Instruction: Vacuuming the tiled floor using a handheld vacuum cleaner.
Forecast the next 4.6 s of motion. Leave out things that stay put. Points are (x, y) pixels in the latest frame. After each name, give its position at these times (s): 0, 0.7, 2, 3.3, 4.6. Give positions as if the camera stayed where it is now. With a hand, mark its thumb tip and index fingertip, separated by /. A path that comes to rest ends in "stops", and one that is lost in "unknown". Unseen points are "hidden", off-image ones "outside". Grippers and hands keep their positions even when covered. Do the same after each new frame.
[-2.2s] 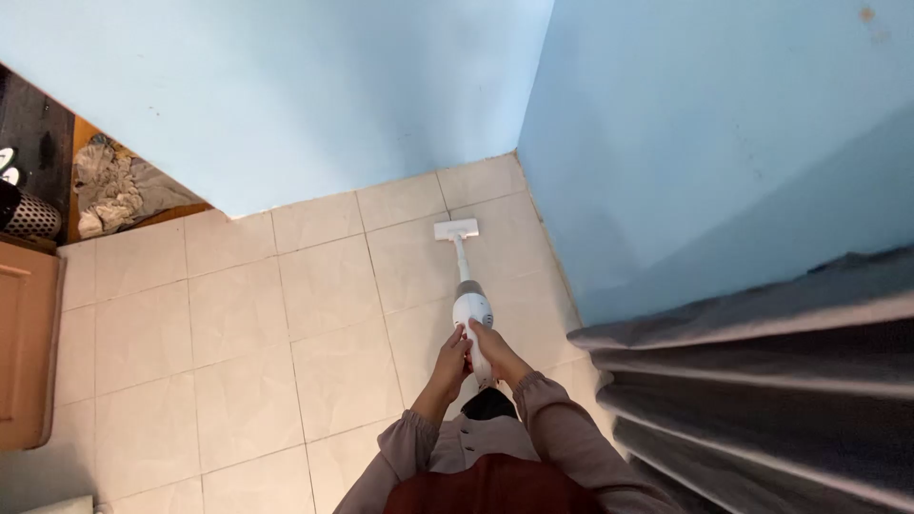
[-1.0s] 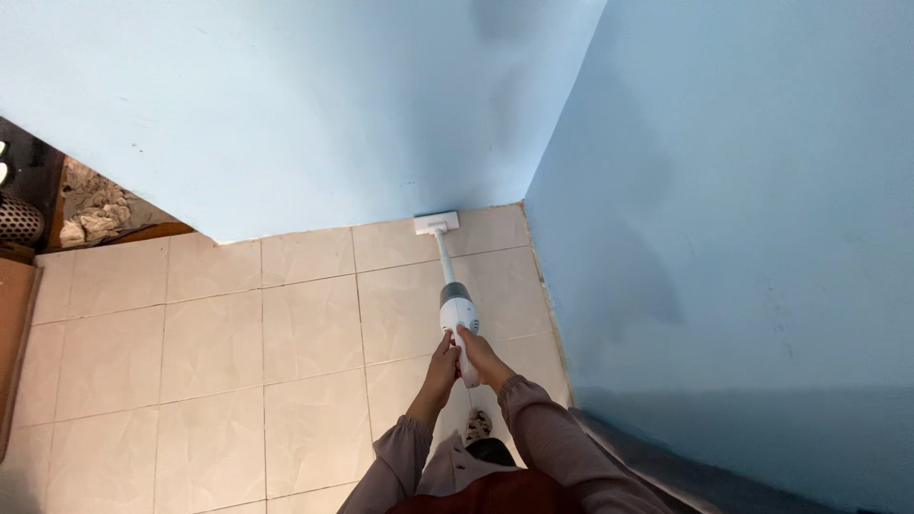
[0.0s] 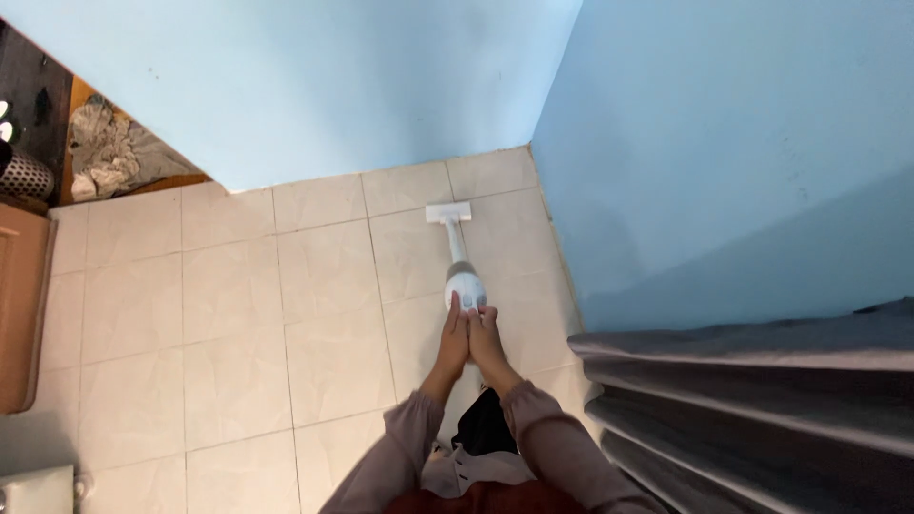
white handheld stick vacuum cleaner: (463, 280) (455, 306) (447, 248) (461, 294) (458, 270)
left hand: (463, 312)/(456, 292) (455, 342)/(447, 321) (453, 278)/(444, 262) (465, 328)/(455, 309) (466, 306)/(455, 284)
right hand: (474, 309)/(477, 311) (465, 340)/(469, 336) (464, 276)/(466, 278) (476, 327)/(478, 324) (473, 303)/(478, 302)

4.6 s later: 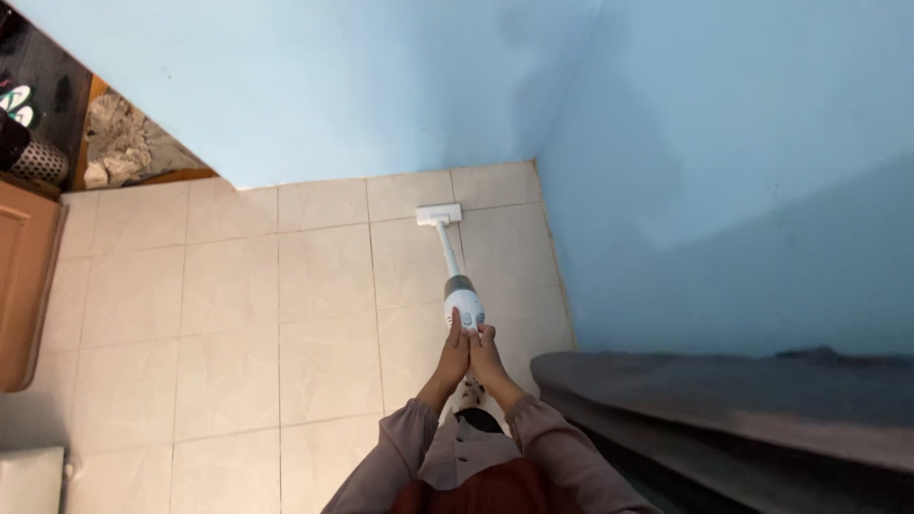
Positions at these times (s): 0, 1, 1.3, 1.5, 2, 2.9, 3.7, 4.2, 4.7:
white handheld stick vacuum cleaner: (460, 293) (459, 346) (457, 312) (455, 283) (463, 238) (449, 299) (453, 302) (477, 214) (479, 228)
left hand: (465, 330)/(456, 307) (453, 383)/(452, 356) (449, 346)/(449, 323) (448, 315)/(449, 293) (457, 270)/(458, 249) (432, 329)/(447, 315) (436, 331)/(432, 305) (462, 240)/(473, 230) (465, 254)/(476, 245)
right hand: (472, 328)/(477, 326) (462, 387)/(467, 379) (459, 351)/(465, 345) (457, 321)/(462, 318) (464, 276)/(470, 274) (443, 333)/(451, 330) (447, 338)/(454, 334) (473, 249)/(478, 249) (474, 263)/(479, 265)

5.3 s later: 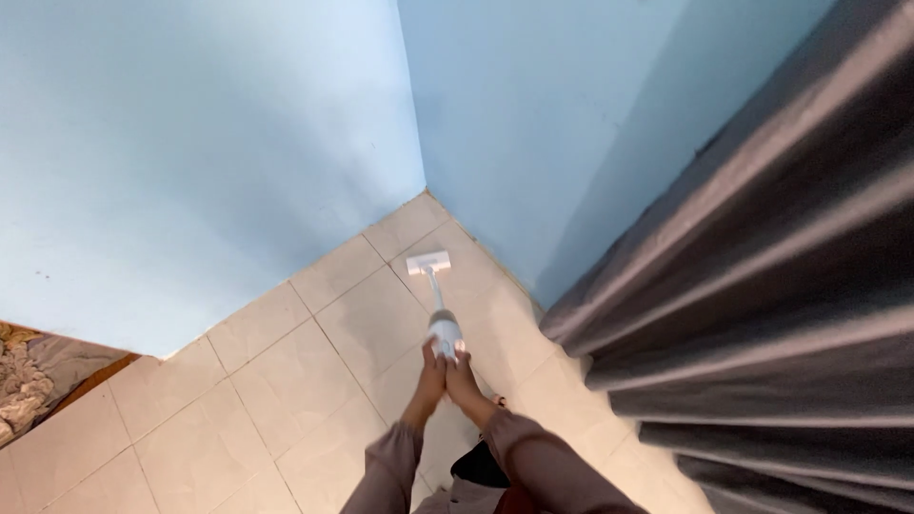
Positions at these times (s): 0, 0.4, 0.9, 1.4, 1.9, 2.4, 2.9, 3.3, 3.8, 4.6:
white handheld stick vacuum cleaner: (443, 324) (466, 378) (501, 428) (517, 450) (511, 443) (498, 340) (498, 288) (557, 362) (572, 384) (643, 436)
left hand: (442, 355)/(442, 337) (465, 405)/(450, 389) (499, 461)/(482, 438) (517, 485)/(506, 462) (516, 479)/(493, 453) (505, 373)/(484, 357) (505, 317)/(485, 306) (581, 396)/(551, 382) (599, 423)/(582, 407) (671, 472)/(626, 455)
right hand: (449, 357)/(457, 353) (474, 411)/(482, 404) (512, 469)/(514, 456) (529, 491)/(529, 478) (524, 484)/(526, 473) (513, 373)/(515, 369) (512, 317)/(514, 314) (588, 399)/(586, 391) (598, 419)/(595, 407) (692, 482)/(671, 460)

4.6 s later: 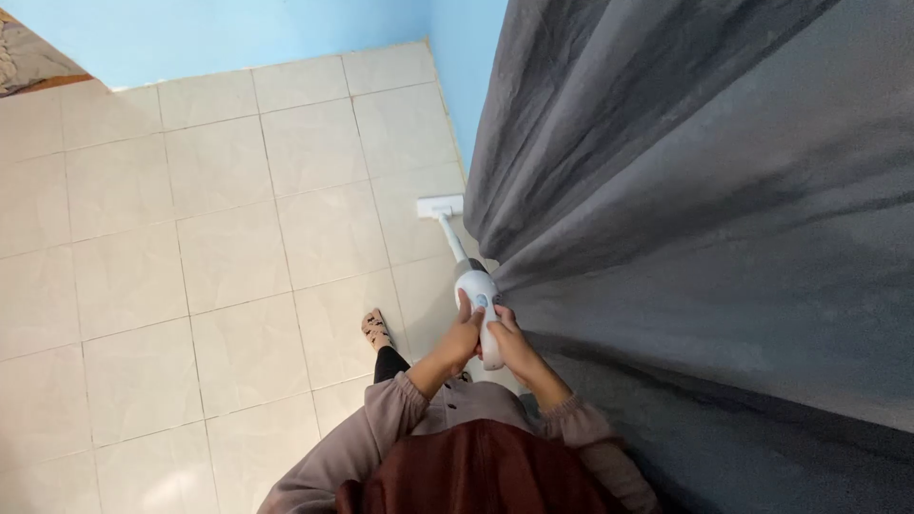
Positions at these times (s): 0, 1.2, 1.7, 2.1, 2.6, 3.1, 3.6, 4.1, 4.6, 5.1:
white handheld stick vacuum cleaner: (473, 277) (454, 283) (420, 285) (407, 280) (398, 260) (368, 222) (352, 180) (347, 124) (338, 90) (334, 124)
left hand: (479, 308)/(457, 291) (458, 309)/(440, 296) (429, 316)/(409, 302) (418, 306)/(397, 298) (407, 288)/(393, 284) (369, 243)/(362, 235) (353, 204)/(349, 197) (350, 147)/(342, 140) (347, 118)/(338, 113) (340, 142)/(332, 140)
right hand: (492, 321)/(490, 305) (468, 315)/(470, 305) (435, 314)/(436, 305) (423, 304)/(424, 297) (414, 285)/(414, 280) (382, 244)/(387, 239) (364, 200)/(371, 201) (360, 146)/(365, 149) (354, 110)/(358, 117) (351, 141)/(360, 146)

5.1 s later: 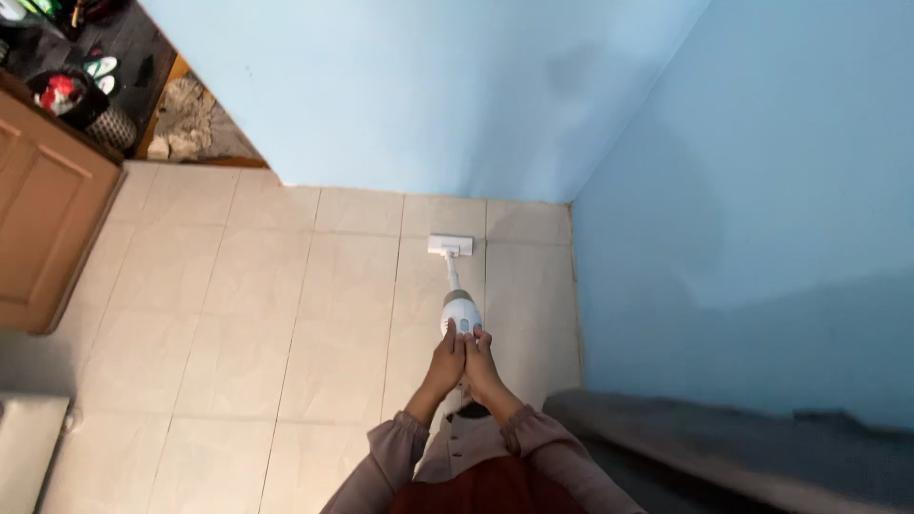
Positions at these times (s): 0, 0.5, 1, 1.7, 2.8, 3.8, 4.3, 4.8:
white handheld stick vacuum cleaner: (458, 306) (428, 390) (430, 358) (430, 282) (367, 392) (380, 328) (371, 304) (372, 286)
left hand: (460, 333)/(450, 317) (429, 410)/(419, 392) (430, 396)/(421, 374) (428, 319)/(420, 301) (361, 427)/(357, 402) (375, 362)/(369, 343) (365, 335)/(360, 317) (367, 319)/(364, 299)
right hand: (471, 333)/(475, 329) (440, 412)/(445, 399) (441, 393)/(443, 385) (438, 319)/(441, 315) (371, 426)/(383, 415) (385, 361)/(394, 355) (375, 339)/(383, 334) (374, 322)/(381, 317)

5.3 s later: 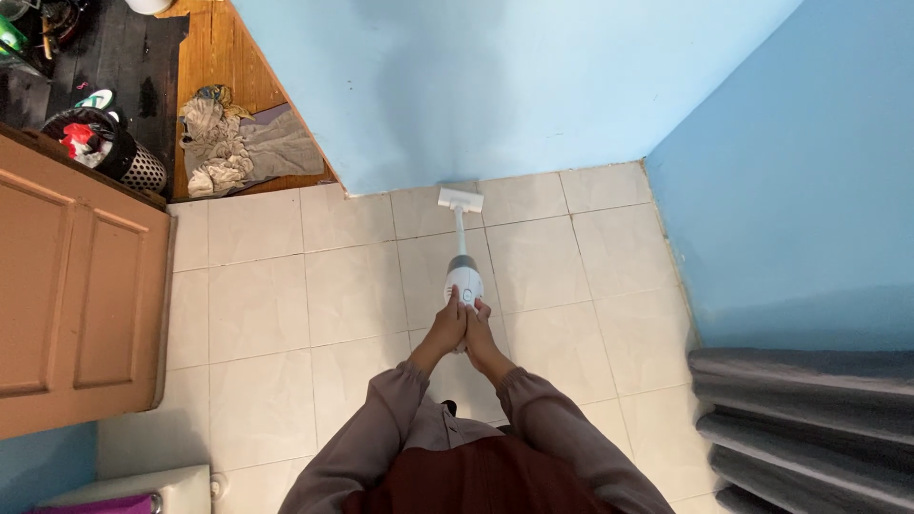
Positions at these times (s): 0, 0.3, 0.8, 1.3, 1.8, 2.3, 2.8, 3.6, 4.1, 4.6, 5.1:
white handheld stick vacuum cleaner: (463, 271) (456, 284) (441, 307) (435, 306) (433, 300) (427, 363) (428, 404) (420, 368) (389, 313) (402, 333) (435, 445)
left hand: (462, 303)/(453, 285) (458, 318)/(446, 298) (439, 342)/(428, 320) (431, 341)/(421, 321) (428, 336)/(419, 315) (427, 394)/(420, 373) (425, 435)/(416, 410) (422, 409)/(408, 385) (384, 353)/(377, 332) (420, 387)/(433, 362) (474, 469)/(485, 444)
right hand: (471, 307)/(476, 300) (465, 321)/(470, 313) (446, 345)/(452, 337) (438, 344)/(446, 333) (434, 338)/(443, 328) (439, 394)/(446, 379) (438, 434)/(444, 415) (430, 410)/(437, 394) (391, 357)/(399, 346) (409, 389)/(425, 360) (456, 510)/(465, 466)

